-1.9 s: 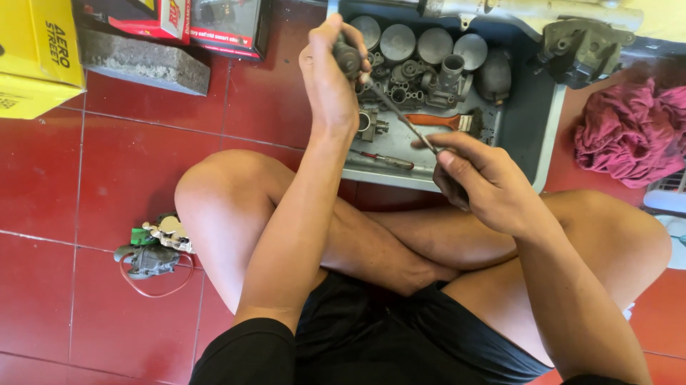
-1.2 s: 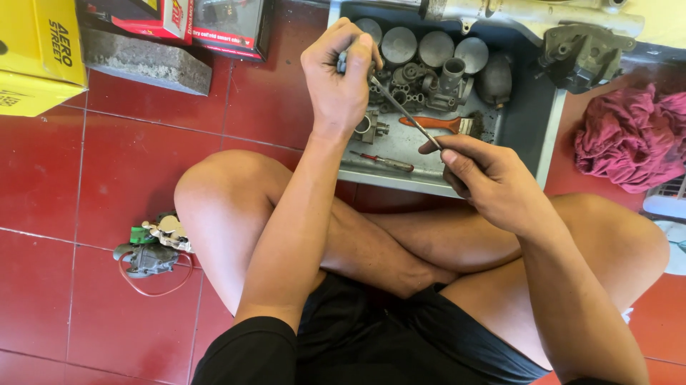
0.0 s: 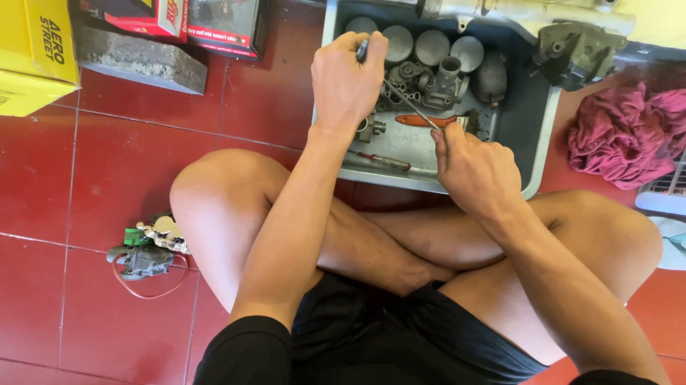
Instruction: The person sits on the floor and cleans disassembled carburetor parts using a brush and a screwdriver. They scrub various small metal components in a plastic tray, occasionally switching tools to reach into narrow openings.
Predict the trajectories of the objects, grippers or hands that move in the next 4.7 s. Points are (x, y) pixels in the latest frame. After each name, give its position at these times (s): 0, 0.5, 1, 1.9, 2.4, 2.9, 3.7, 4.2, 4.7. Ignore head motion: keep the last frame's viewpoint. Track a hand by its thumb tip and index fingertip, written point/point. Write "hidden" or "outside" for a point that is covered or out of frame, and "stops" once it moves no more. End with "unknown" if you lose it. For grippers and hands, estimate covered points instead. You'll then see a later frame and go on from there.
long flat screwdriver: (442, 133) (461, 124) (466, 118) (463, 129) (478, 99) (490, 94) (500, 87) (512, 87) (502, 82)
small gray metal carburetor housing: (364, 51) (375, 53) (382, 59) (390, 62) (433, 84) (438, 87) stops
left hand: (376, 37)/(357, 73) (401, 25)/(400, 69) (406, 36)/(383, 75) (413, 40)/(394, 81) (458, 66)/(435, 98) (465, 73)/(445, 101) (457, 79)/(451, 93) (455, 82)/(455, 90) (454, 84)/(453, 94)
right hand: (438, 137)/(458, 147) (459, 125)/(463, 119) (471, 122)/(475, 125) (457, 128)/(470, 130) (454, 105)/(447, 125) (455, 101)/(459, 111) (461, 103)/(463, 98) (465, 101)/(473, 87) (463, 91)/(466, 107)

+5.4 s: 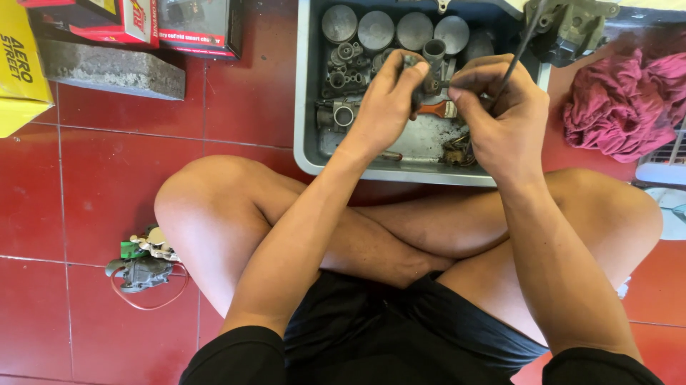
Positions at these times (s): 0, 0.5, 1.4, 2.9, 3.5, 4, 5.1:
long flat screwdriver: (512, 66) (420, 133) hidden (466, 110) (481, 81) (513, 78) (475, 93)
small gray metal carburetor housing: (413, 73) (388, 66) (386, 65) (414, 77) (426, 86) (401, 70) (416, 82)
round dark diaphragm disc: hidden (392, 67) (390, 67) hidden hidden (413, 93) (437, 85)
left hand: (423, 66)/(425, 77) (380, 53)/(403, 57) (379, 56)/(401, 59) (424, 78)/(428, 76) (438, 86)/(438, 81) (393, 49)/(412, 54) (424, 78)/(430, 78)
right hand: (453, 88)/(459, 86) (418, 148)/(427, 148) (438, 131)/(463, 133) (451, 102)/(450, 90) (463, 69)/(467, 107) (482, 56)/(473, 63) (447, 89)/(445, 87)

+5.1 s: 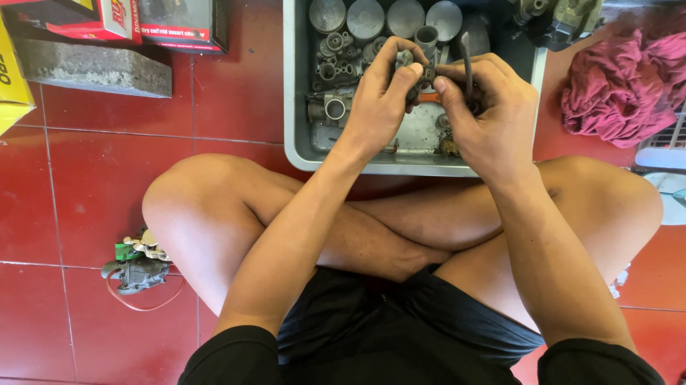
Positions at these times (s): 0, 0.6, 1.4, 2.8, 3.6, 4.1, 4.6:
long flat screwdriver: (469, 80) (429, 132) hidden (422, 114) (423, 105) (488, 68) (449, 107)
small gray metal carburetor housing: (408, 71) (349, 40) (353, 45) (335, 46) (333, 45) (381, 50) (403, 56)
round dark diaphragm disc: (430, 73) (426, 83) (423, 93) (414, 127) stops
left hand: (416, 66)/(423, 66) (371, 34)/(367, 32) (348, 24)/(373, 45) (322, 15)/(352, 45) (316, 15)/(353, 51) (373, 28)/(397, 47) (410, 49)/(414, 52)
right hand: (440, 77)/(439, 75) (439, 149)/(441, 143) (421, 91)/(429, 91) (415, 136)/(426, 121) (408, 115)/(405, 106) (406, 104)/(440, 80) (418, 90)/(433, 85)

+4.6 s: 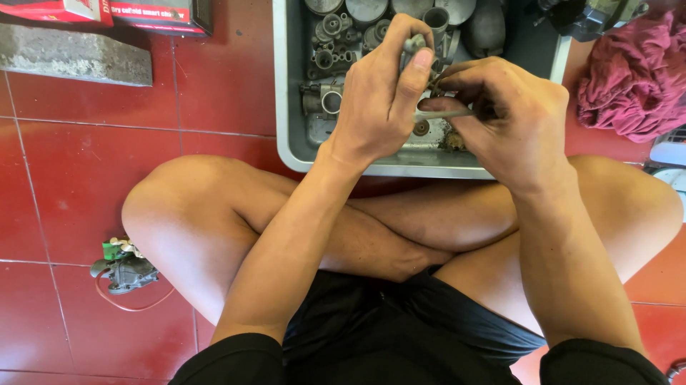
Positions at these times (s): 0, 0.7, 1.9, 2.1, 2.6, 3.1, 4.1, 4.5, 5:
long flat screwdriver: (463, 113) (475, 99) (480, 65) (482, 56) (395, 130) (420, 115) (521, 53) stops
small gray metal carburetor housing: (415, 58) (372, 34) (400, 45) (393, 43) (306, 14) (373, 20) (427, 46) (417, 39) (421, 38)
round dark diaphragm disc: (421, 127) (421, 127) hidden hidden (402, 128) (424, 78) (457, 44) (444, 48) (452, 42)
small round brass insert: (436, 81) hidden (420, 38) (415, 34) (400, 23) (383, 9) hidden hidden hidden
left hand: (424, 52)/(427, 51) (355, 8)/(385, 25) (402, 26)/(411, 42) (424, 30)/(421, 31) outside/(316, 4) outside/(394, 5) (449, 61)/(449, 23) (427, 39)/(439, 14) (431, 42)/(440, 12)
right hand: (429, 93)/(447, 88) (446, 119)/(461, 87) (426, 53)/(431, 50) (418, 51)/(421, 51) (411, 141)/(396, 131) (420, 91)/(413, 77) (467, 38)/(464, 32) (450, 44)/(459, 36) (462, 39)/(463, 32)

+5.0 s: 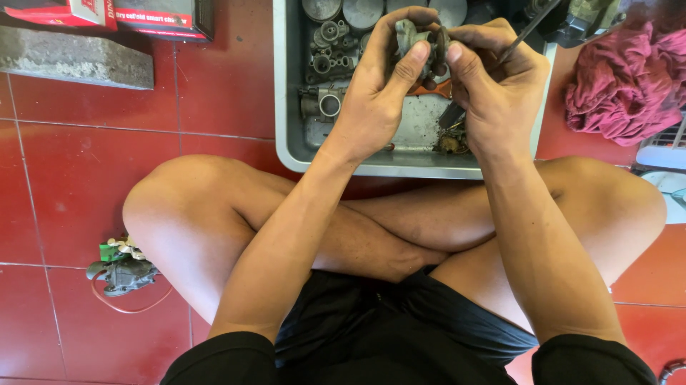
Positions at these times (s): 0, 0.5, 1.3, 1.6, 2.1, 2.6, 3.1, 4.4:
long flat screwdriver: (502, 58) (474, 53) (489, 48) (475, 46) (474, 42) (482, 49) (510, 79) (532, 108)
small gray metal carburetor housing: (413, 43) (425, 57) (416, 46) (425, 60) (420, 53) (387, 40) (396, 44) (410, 63)
round dark diaphragm disc: (442, 47) (447, 59) (439, 44) (447, 60) (444, 54) (383, 73) (395, 78) (429, 66)
small round brass insert: hidden hidden hidden hidden hidden (396, 35) (411, 42) hidden
left hand: (422, 46)/(430, 19) (438, 67)/(440, 33) (436, 59)/(426, 26) (442, 74)/(439, 41) (437, 67)/(436, 35) (388, 42)/(400, 16) (407, 53)/(416, 24) (429, 81)/(428, 48)
right hand: (451, 44)/(452, 38) (451, 55)/(456, 69) (453, 41)/(452, 42) (458, 48)/(456, 76) (455, 42)/(463, 76) (482, 53)/(479, 18) (498, 70)/(487, 62) (475, 81)/(485, 81)

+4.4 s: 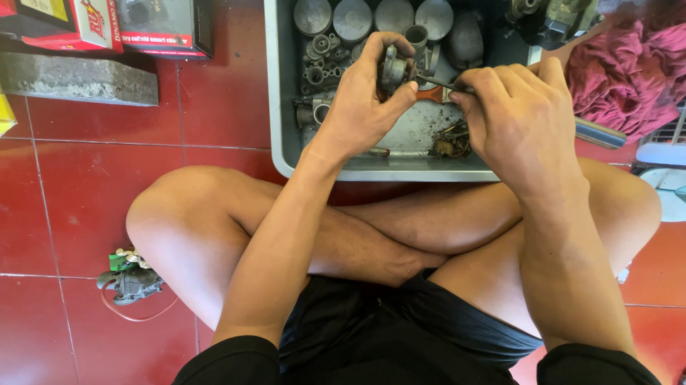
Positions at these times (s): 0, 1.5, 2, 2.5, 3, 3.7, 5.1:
long flat screwdriver: (514, 109) (505, 116) (515, 105) (517, 113) (514, 108) (512, 103) (529, 110)
left hand: (412, 87)/(410, 56) (419, 96)/(418, 62) (421, 91)/(417, 60) (421, 90)/(419, 61) (422, 90)/(416, 55) (424, 86)/(418, 56) (427, 95)/(421, 59)
right hand: (459, 86)/(467, 85) (439, 92)/(448, 86) (434, 93)/(438, 62) (436, 87)/(444, 70) (439, 83)/(439, 76) (450, 75)/(449, 67) (440, 86)/(451, 80)

